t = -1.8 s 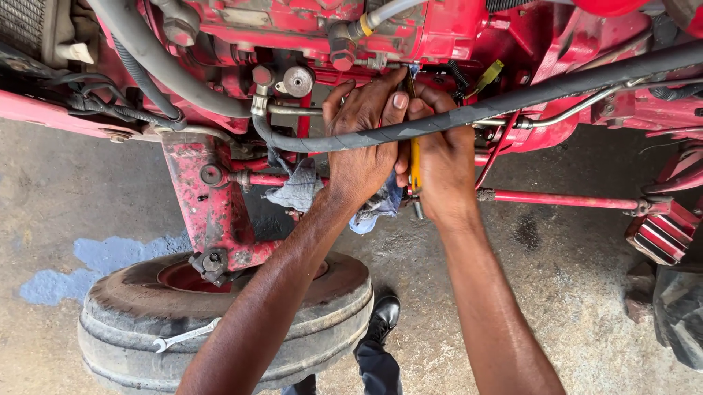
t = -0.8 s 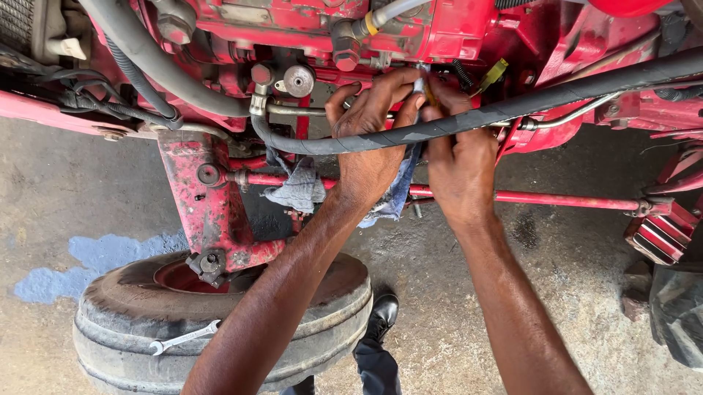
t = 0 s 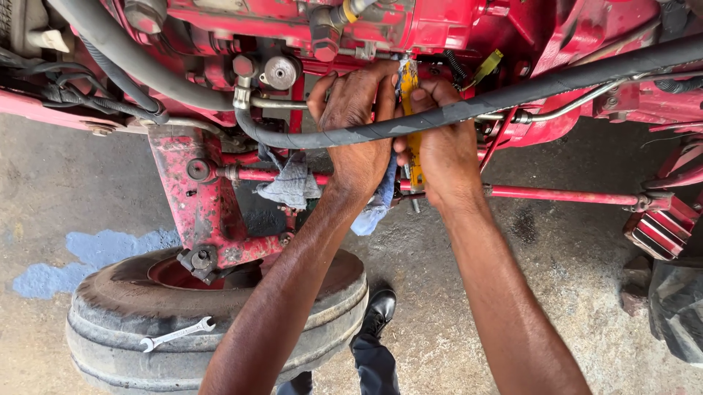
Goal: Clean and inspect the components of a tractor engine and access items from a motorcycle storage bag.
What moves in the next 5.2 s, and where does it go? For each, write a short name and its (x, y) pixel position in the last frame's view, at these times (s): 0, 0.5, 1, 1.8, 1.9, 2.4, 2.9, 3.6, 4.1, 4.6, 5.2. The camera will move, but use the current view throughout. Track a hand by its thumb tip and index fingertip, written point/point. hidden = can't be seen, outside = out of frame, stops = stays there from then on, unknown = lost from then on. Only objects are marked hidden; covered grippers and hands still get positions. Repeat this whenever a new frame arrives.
yellow utility knife: (412, 121) (406, 118) (429, 146) (417, 126) (418, 127) (414, 232) (285, 306) (157, 380) (141, 378) stops
blue cloth rag: (379, 200) (376, 201) (384, 189) (384, 194) (385, 193) (416, 139) (180, 301) (99, 311) (242, 271) (385, 250) (403, 242)
left hand: (392, 83)/(393, 69) (377, 81)/(381, 62) (390, 77)/(385, 69) (389, 84)/(393, 70) (390, 88)/(395, 71) (401, 162)/(408, 134) (139, 282)/(156, 253) (58, 299)/(84, 255) (322, 280)/(329, 246) (368, 260)/(363, 249) (392, 174)/(392, 198)
right hand: (418, 89)/(403, 98) (408, 87)/(407, 97) (424, 111)/(418, 106) (416, 87)/(422, 81) (417, 89)/(423, 85) (444, 209)/(449, 191) (303, 316)/(307, 285) (192, 342)/(200, 317) (361, 250)/(356, 235) (394, 259)/(384, 253) (434, 154)/(432, 161)

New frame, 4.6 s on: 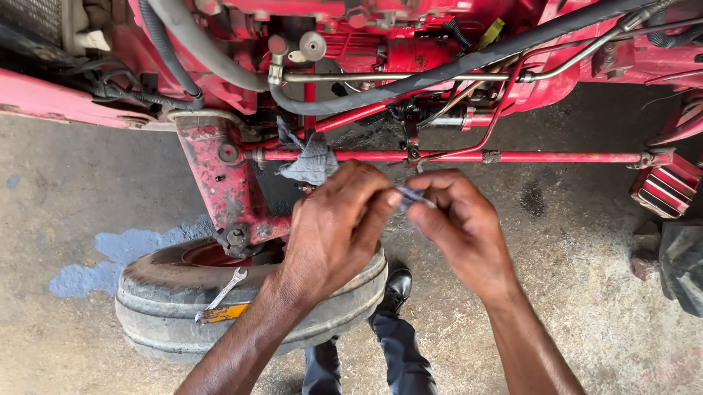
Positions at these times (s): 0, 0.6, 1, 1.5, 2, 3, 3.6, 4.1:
blue cloth rag: (411, 196) (423, 197) (423, 175) (417, 173) (415, 175) (411, 175) stops
left hand: (398, 201)/(393, 193) (410, 135)/(410, 159) (407, 90)/(405, 47) (405, 85)/(410, 39) (404, 88)/(404, 42) (402, 104)/(411, 53) (415, 115)/(416, 59) (408, 97)/(401, 51)
right hand: (418, 207)/(409, 203) (446, 114)/(445, 121) (432, 40)/(439, 47) (430, 35)/(435, 43) (426, 36)/(423, 40) (433, 31)/(438, 40) (431, 43)/(423, 45) (420, 59)/(418, 42)

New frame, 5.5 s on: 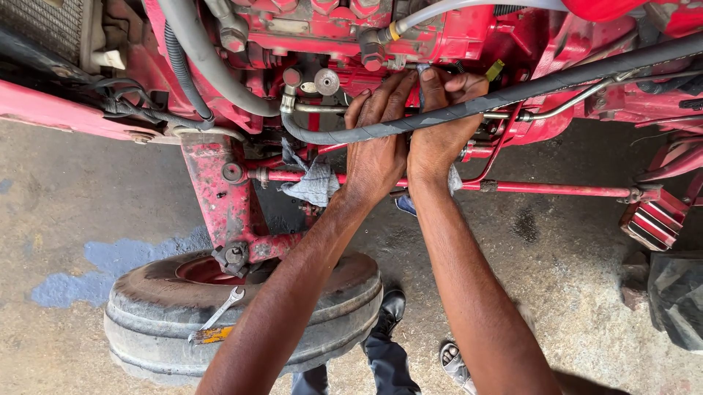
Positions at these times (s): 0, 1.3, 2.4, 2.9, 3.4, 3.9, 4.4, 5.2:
blue cloth rag: (409, 202) (418, 200) (422, 197) (423, 192) (427, 193) (430, 196) (429, 198) (442, 221)
left hand: (404, 118)/(407, 74) (398, 123)/(409, 72) (398, 122)/(407, 77) (401, 116)/(402, 77) (399, 118)/(405, 73) (400, 123)/(408, 75) (403, 122)/(413, 69) (436, 206)/(442, 205)
right hand: (431, 72)/(449, 86) (430, 98)/(425, 74) (425, 101)/(420, 77) (432, 98)/(419, 79) (431, 67)/(431, 74) (434, 69)/(436, 83) (436, 65)/(440, 80) (484, 180)/(444, 184)

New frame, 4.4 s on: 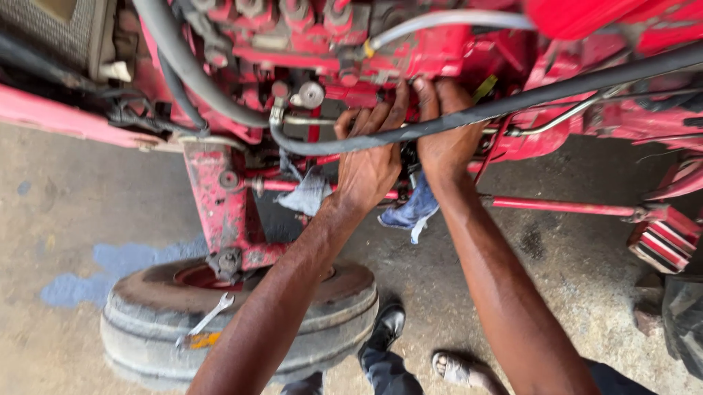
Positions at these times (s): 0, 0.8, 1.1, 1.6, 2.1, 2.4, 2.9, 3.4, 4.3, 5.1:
blue cloth rag: (415, 206) (427, 229) (423, 234) (405, 194) (404, 105) (398, 104) (397, 100) (404, 106) stops
left hand: (393, 133)/(401, 81) (421, 214)/(428, 214) (383, 192)/(386, 212) (387, 224)/(390, 196) (405, 148)/(407, 96) (404, 147)/(407, 91) (400, 133)/(407, 80) (406, 141)/(411, 87) (418, 144)/(426, 91) (410, 149)/(410, 87)
right hand: (422, 78)/(426, 92) (468, 189)/(430, 193) (472, 235)/(461, 230) (425, 223)/(418, 208) (433, 98)/(441, 88) (428, 88)/(437, 93) (425, 89)/(426, 88) (428, 86)/(436, 87) (432, 103)/(434, 93) (428, 97)/(433, 88)

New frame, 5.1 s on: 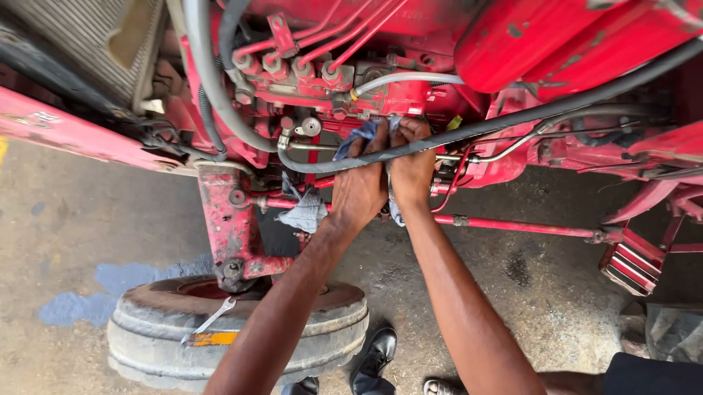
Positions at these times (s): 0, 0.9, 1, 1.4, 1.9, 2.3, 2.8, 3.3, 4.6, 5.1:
blue cloth rag: (376, 134) outside outside (206, 351) hidden hidden hidden hidden hidden hidden
left hand: (380, 172)/(378, 122) (299, 394)/(303, 366) outside outside outside unknown
right hand: (395, 131)/(399, 124) (340, 392)/(333, 368) outside/(274, 394) (191, 371)/(186, 330) outside unknown

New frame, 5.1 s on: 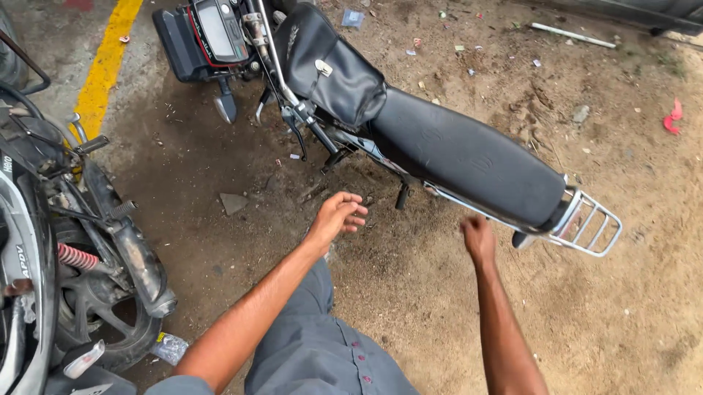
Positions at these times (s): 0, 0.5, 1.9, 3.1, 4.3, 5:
black motorcycle tank bag with buckled flap: (330, 75) (324, 64) (318, 44) (305, 33) (320, 36) (309, 35)
left hand: (351, 202)/(358, 198) (321, 90)/(319, 91) (316, 51)/(301, 22) (318, 50)/(314, 36) (315, 63)/(312, 52) (335, 67)/(338, 62)
right hand: (460, 223)/(458, 227) (332, 70)/(337, 71) (325, 60)/(330, 58) outside (332, 18)/(332, 20) (350, 40)/(345, 50)

